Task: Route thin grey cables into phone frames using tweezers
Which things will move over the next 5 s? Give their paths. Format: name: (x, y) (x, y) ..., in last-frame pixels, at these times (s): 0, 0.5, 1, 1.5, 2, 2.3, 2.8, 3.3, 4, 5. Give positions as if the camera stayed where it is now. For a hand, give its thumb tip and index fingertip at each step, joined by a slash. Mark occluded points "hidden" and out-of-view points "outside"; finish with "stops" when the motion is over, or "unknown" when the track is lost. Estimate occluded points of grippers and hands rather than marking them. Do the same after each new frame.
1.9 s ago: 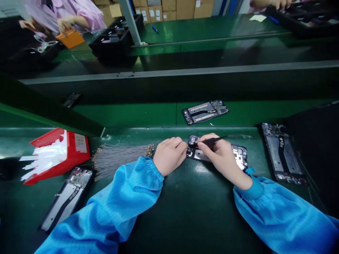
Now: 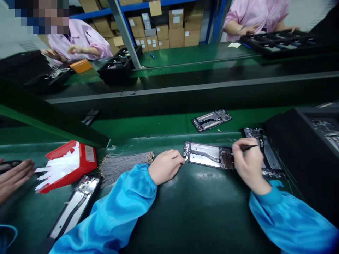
black tweezers: (247, 147) (233, 172) (230, 167) (229, 167) (230, 168) (230, 168) (230, 168) (228, 177) (207, 160) (202, 159)
black and silver phone frame: (209, 155) (185, 156) stops
thin grey cable: (184, 162) (198, 170) stops
left hand: (181, 162)/(183, 163) (192, 173)/(192, 175) (195, 169)/(193, 171) (195, 169)/(193, 171) (196, 168)/(193, 171) (195, 169)/(193, 171) (195, 169)/(193, 171) (195, 169)/(193, 171) (194, 164)/(197, 164) (191, 171)/(198, 170)
right hand: (230, 146)/(230, 147) (219, 172)/(216, 168) (217, 168)/(215, 166) (216, 169)/(214, 166) (217, 169)/(215, 166) (216, 170)/(214, 166) (216, 169)/(214, 166) (215, 175)/(211, 172) (206, 166)/(196, 148) (206, 166)/(196, 148)

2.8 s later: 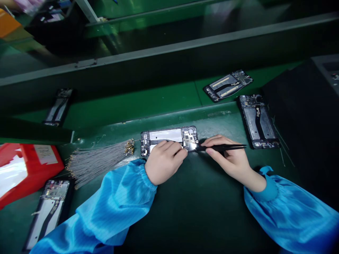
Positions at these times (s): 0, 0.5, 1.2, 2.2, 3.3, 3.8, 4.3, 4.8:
black tweezers: (222, 147) (220, 158) (197, 141) (191, 140) (188, 136) (184, 134) (178, 135) (179, 136)
left hand: (184, 153)/(182, 155) (184, 153)/(182, 154) (182, 147)/(186, 146) (179, 155)/(188, 153) (176, 155)/(185, 152) (174, 153)/(182, 154) (173, 153)/(182, 155) (173, 148)/(177, 149)
right hand: (207, 150)/(204, 147) (205, 156)/(201, 155) (196, 147)/(183, 129) (196, 147)/(183, 128) (194, 147)/(183, 128) (188, 147)/(182, 126) (188, 145)/(176, 126) (184, 147)/(175, 128)

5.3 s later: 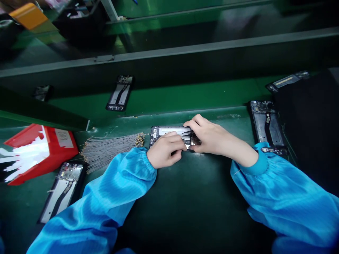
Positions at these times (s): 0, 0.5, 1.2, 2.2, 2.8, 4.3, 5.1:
black tweezers: (188, 133) hidden hidden (195, 125) (196, 122) (201, 128) (227, 144)
black and silver phone frame: (177, 138) (177, 123) (284, 76) stops
black and silver phone frame: (120, 93) (122, 91) (182, 123) (204, 127) (204, 127) (204, 127) (176, 136)
thin grey cable: hidden hidden hidden (170, 132) (176, 132) (171, 131) (194, 150)
left hand: (181, 149)/(186, 153) (131, 107)/(119, 96) (156, 138)/(156, 125) (167, 133)/(171, 134) (173, 132)/(173, 135) (169, 131)/(169, 132) (189, 150)/(187, 151)
right hand: (192, 145)/(185, 129) (191, 133)/(190, 115) (179, 142)/(178, 137) (189, 126)/(185, 129) (186, 127)/(185, 125) (196, 127)/(195, 126) (212, 147)/(211, 145)

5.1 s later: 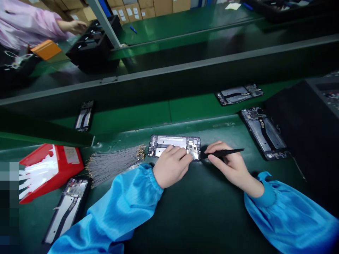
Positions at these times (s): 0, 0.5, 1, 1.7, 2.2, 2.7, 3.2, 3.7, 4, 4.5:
black tweezers: (224, 152) (219, 155) (218, 155) (218, 153) (218, 153) (218, 157) (219, 154) (218, 158) (216, 164) (218, 156)
right hand: (210, 156)/(209, 154) (207, 159)/(206, 157) (207, 159)/(205, 157) (206, 157)/(205, 156) (206, 157)/(206, 156) (206, 160)/(205, 160) (206, 158)/(206, 156) (205, 161)/(205, 161) (204, 163)/(204, 164) (205, 160)/(206, 159)

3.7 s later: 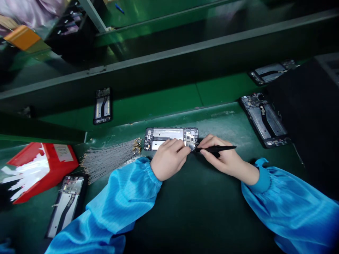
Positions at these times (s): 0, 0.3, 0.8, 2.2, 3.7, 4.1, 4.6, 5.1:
black tweezers: (216, 149) (214, 155) (216, 147) (214, 155) (196, 140) (193, 142) (191, 141) (188, 139)
left hand: (186, 152)/(185, 154) (188, 151)/(186, 153) (187, 152)/(186, 153) (188, 152)/(186, 154) (185, 154)/(193, 154) (178, 153)/(187, 152) (176, 152)/(185, 153) (176, 152)/(184, 153)
right hand: (202, 152)/(203, 152) (201, 154)/(201, 155) (202, 151)/(203, 150) (201, 155)/(201, 156) (196, 147)/(185, 128) (196, 147)/(182, 129) (193, 148)/(181, 128) (189, 148)/(181, 127)

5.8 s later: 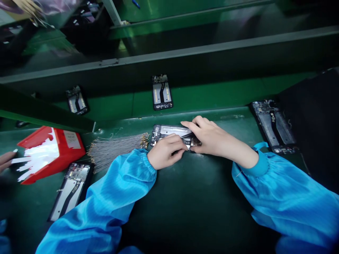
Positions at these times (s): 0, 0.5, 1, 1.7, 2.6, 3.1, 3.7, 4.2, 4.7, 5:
black tweezers: (188, 135) (188, 134) (189, 133) (187, 132) hidden hidden hidden hidden (193, 159) (202, 135)
black and silver phone frame: (176, 138) (174, 138) (176, 139) (177, 142) (173, 143) (178, 144) (160, 97) stops
black and silver phone frame: (162, 92) (162, 92) (162, 92) (162, 92) (162, 92) (187, 87) (211, 119) (184, 119) (202, 140) (200, 142)
left hand: (184, 149)/(188, 151) (183, 146)/(185, 148) (181, 147)/(184, 149) (180, 149)/(183, 152) (181, 151)/(183, 152) (194, 155)/(188, 153) (179, 134)/(176, 119) (150, 143)/(149, 140) (167, 143)/(166, 144) (148, 140)/(151, 138)
right hand: (192, 145)/(182, 124) (190, 145)/(182, 123) (190, 146)/(184, 125) (188, 146)/(182, 125) (191, 145)/(182, 127) (184, 98)/(192, 92) (203, 134)/(202, 127) (174, 121)/(169, 116) (189, 150)/(183, 145) (195, 138)/(188, 139)

